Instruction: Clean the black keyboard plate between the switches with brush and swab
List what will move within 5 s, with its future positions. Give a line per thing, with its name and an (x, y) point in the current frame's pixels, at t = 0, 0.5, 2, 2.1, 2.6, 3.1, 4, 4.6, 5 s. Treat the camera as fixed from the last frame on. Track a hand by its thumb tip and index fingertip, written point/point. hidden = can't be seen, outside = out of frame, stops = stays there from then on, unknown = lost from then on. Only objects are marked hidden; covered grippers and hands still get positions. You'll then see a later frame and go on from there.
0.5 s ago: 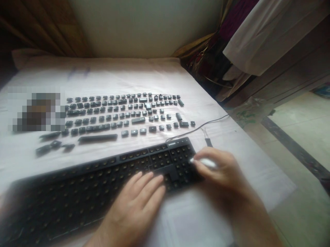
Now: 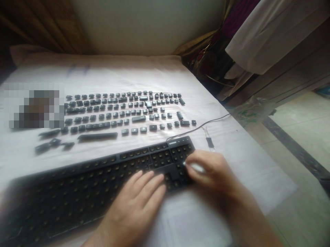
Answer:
white cleaning wipe: (196, 167) (196, 166) (209, 162) (205, 163) (201, 164) (216, 157) (211, 176) (207, 177) (205, 178)
right hand: (191, 162)/(188, 167) (191, 161)/(187, 166) (201, 158)/(199, 162) (198, 159)/(197, 164) (196, 160)/(193, 165) (203, 152)/(202, 153) (203, 169)/(200, 171) (200, 170)/(197, 171) (198, 171)/(196, 173)

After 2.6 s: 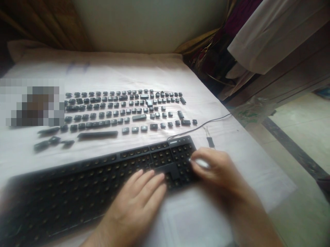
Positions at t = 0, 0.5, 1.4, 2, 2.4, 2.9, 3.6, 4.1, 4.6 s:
white cleaning wipe: (202, 163) (217, 157) (212, 175) (208, 177) (206, 177) stops
right hand: (197, 160)/(194, 164) (204, 151)/(204, 153) (204, 169)/(201, 171) (201, 170)/(198, 171) (199, 170)/(197, 172) stops

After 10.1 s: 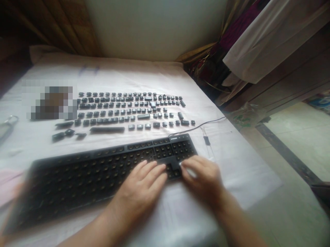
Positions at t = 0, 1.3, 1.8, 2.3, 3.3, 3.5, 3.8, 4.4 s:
white cleaning wipe: (190, 172) (190, 171) (205, 167) (170, 216) outside outside outside outside
left hand: (158, 183)/(166, 177) (158, 183)/(166, 177) (159, 185)/(167, 177) (160, 233)/(161, 216) outside outside outside/(114, 240) outside/(104, 235)
right hand: (185, 164)/(182, 168) (184, 164)/(181, 168) (196, 165)/(193, 161) (173, 220)/(161, 202) outside outside (121, 246)/outside outside

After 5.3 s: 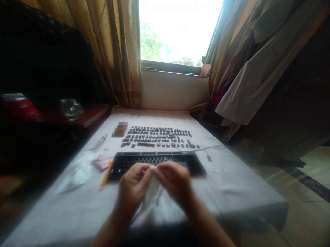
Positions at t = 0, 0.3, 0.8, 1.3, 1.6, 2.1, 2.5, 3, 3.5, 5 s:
white cleaning wipe: (153, 187) (152, 186) (150, 187) (154, 182) (154, 185) (154, 189) (166, 184) (183, 167) (174, 180) (203, 170)
left hand: (152, 170)/(153, 171) (150, 170)/(151, 175) (150, 169)/(152, 171) (151, 169)/(152, 170) (150, 170)/(152, 169) (155, 175)/(156, 172) (167, 174)/(165, 174) (181, 184)/(179, 189) (176, 180)/(177, 181) (160, 177)/(165, 171)
right hand: (156, 169)/(156, 171) (155, 172)/(151, 173) (153, 176)/(147, 173) (154, 171)/(153, 159) (153, 174)/(152, 169) (160, 178)/(158, 175) (169, 177)/(167, 174) (181, 162)/(179, 163) (181, 185)/(171, 175) (202, 169)/(200, 168)

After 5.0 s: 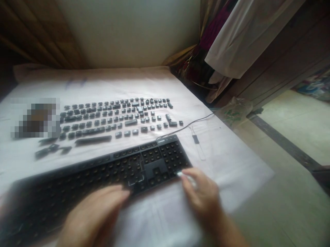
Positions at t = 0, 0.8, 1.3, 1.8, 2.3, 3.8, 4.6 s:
white cleaning wipe: (188, 178) (181, 176) (180, 176) (174, 178) (166, 178) (165, 179) (161, 181)
right hand: (186, 176)/(183, 174) (178, 173)/(175, 173) (177, 171)/(174, 172) (173, 177)/(170, 175) (170, 178)/(165, 178) (169, 180)/(164, 179) (166, 181)/(160, 182)

